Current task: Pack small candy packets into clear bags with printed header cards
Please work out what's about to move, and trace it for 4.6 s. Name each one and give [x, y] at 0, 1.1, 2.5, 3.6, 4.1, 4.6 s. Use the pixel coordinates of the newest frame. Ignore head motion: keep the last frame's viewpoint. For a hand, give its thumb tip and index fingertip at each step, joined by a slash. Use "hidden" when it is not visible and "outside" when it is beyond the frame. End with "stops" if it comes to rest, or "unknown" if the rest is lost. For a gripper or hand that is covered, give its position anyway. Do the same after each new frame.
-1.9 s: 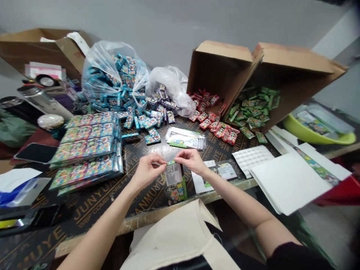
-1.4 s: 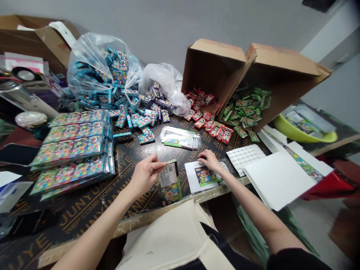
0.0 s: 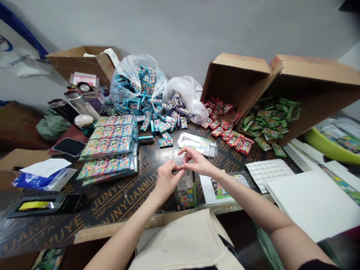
clear bag with printed card: [185, 188] [185, 174] [183, 190] [180, 188] [102, 166] [104, 165]
left hand: [183, 170]/[181, 173] [187, 182]/[187, 173] [178, 177]/[183, 172] [181, 182]/[180, 174] [125, 174]/[125, 161] [169, 170]/[168, 161]
right hand: [181, 168]/[180, 156] [218, 168]/[217, 169] [193, 154]/[198, 155] [185, 160]/[184, 153] [200, 154]/[197, 153] [202, 149]/[198, 149]

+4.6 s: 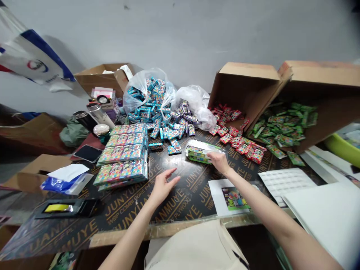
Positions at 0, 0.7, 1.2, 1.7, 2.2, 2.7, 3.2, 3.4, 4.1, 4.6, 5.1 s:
clear bag with printed card: [202, 154] [180, 188] [179, 198] [180, 190] [183, 175] [192, 182] [189, 196] [191, 196] [191, 199] [188, 196] [162, 189]
left hand: [179, 178]/[178, 169] [178, 182]/[188, 181] [184, 189]/[188, 182] [179, 180]/[177, 188] [178, 183]/[178, 180] [189, 188]/[189, 179] [183, 176]/[184, 172] [186, 181]/[187, 178] [187, 186]/[187, 185] [182, 183]/[184, 182] [142, 198]/[139, 200]
right hand: [211, 156]/[206, 157] [186, 172]/[188, 158] [189, 190]/[182, 168] [184, 174]/[182, 172] [184, 187]/[181, 179] [197, 160]/[191, 163] [195, 172]/[193, 169] [197, 176]/[194, 173] [200, 184]/[196, 180] [199, 172]/[193, 168] [169, 154]/[177, 139]

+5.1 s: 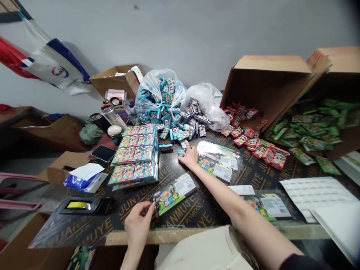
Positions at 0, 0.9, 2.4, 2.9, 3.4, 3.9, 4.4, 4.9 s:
clear bag with printed card: [173, 194] [180, 190] [181, 181] [191, 180] [182, 196] [188, 186] [188, 191] [199, 190]
blue candy packet: [183, 153] [201, 182] hidden hidden hidden hidden hidden hidden
purple candy packet: hidden hidden [207, 162] [211, 174] hidden hidden hidden hidden
red candy packet: hidden hidden hidden hidden [241, 139] [224, 188] [221, 185] [222, 188]
left hand: [154, 202]/[150, 203] [186, 198]/[181, 171] [189, 190]/[181, 164] [195, 190]/[186, 163] [186, 201]/[185, 175] [193, 196]/[188, 169] [194, 201]/[192, 174] [202, 199]/[200, 171]
right hand: [180, 156]/[188, 141] [206, 192]/[201, 170] [208, 172]/[203, 149] [213, 190]/[211, 162] [234, 143]/[241, 129] [216, 185]/[213, 160] [222, 198]/[220, 173] [222, 205]/[222, 176]

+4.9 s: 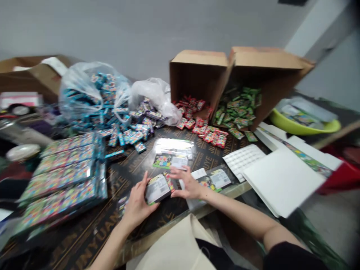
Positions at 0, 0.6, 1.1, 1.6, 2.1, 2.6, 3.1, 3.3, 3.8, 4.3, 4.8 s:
clear bag with printed card: [147, 193] [143, 192] [128, 209] [128, 209] [128, 209] [132, 204] [143, 197] [152, 201] [151, 207] stops
green candy packet: hidden [237, 127] [158, 178] [152, 181] [146, 196] [160, 180] [144, 171] hidden hidden hidden hidden
left hand: [157, 199]/[148, 173] [146, 199]/[141, 179] [149, 180]/[143, 172] [142, 185]/[140, 180] [141, 188]/[142, 185] [146, 209]/[140, 180] [146, 187]/[139, 175] [138, 185]/[145, 180] [142, 185]/[142, 183] [145, 184]/[145, 184] [147, 185]/[147, 187]
right hand: [172, 199]/[170, 170] [236, 132]/[240, 126] [169, 175]/[168, 163] [163, 176]/[162, 168] [153, 205]/[150, 178] [162, 195]/[158, 171] [154, 170]/[160, 155] [151, 169]/[156, 160] [157, 175]/[155, 174] [155, 178]/[156, 177] [157, 179]/[158, 179]

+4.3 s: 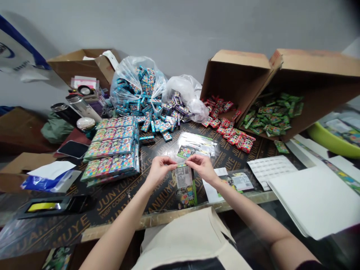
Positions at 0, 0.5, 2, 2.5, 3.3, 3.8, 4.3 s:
clear bag with printed card: [185, 187] [188, 185] [189, 183] [186, 186] [186, 189] [179, 182] [175, 177]
left hand: [179, 166]/[178, 166] [181, 167]/[180, 169] [182, 168]/[187, 166] [181, 169]/[185, 168] [184, 170]/[182, 171] [172, 188]/[183, 169] [187, 181]/[191, 172]
right hand: [187, 163]/[187, 163] [190, 163]/[189, 165] [221, 170]/[220, 170] [211, 156]/[212, 157] [182, 167]/[183, 157] [224, 163]/[223, 160] [226, 167]/[225, 168]

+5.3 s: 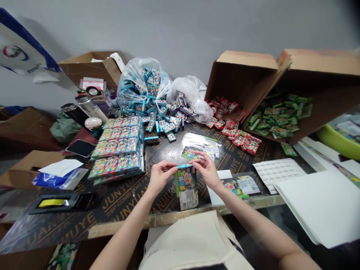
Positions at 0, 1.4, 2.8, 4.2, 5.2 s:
clear bag with printed card: [187, 187] [190, 188] [107, 169] [110, 165] [110, 165]
clear bag with printed card: [197, 155] [197, 155] [197, 157] [181, 190] [181, 166]
left hand: [178, 169]/[178, 167] [182, 172]/[183, 173] [131, 173]/[132, 162] [185, 178]/[189, 170] [177, 174]/[179, 172]
right hand: [194, 163]/[195, 153] [188, 163]/[192, 163] [198, 164]/[198, 152] [188, 176]/[180, 157] [185, 176]/[182, 167]

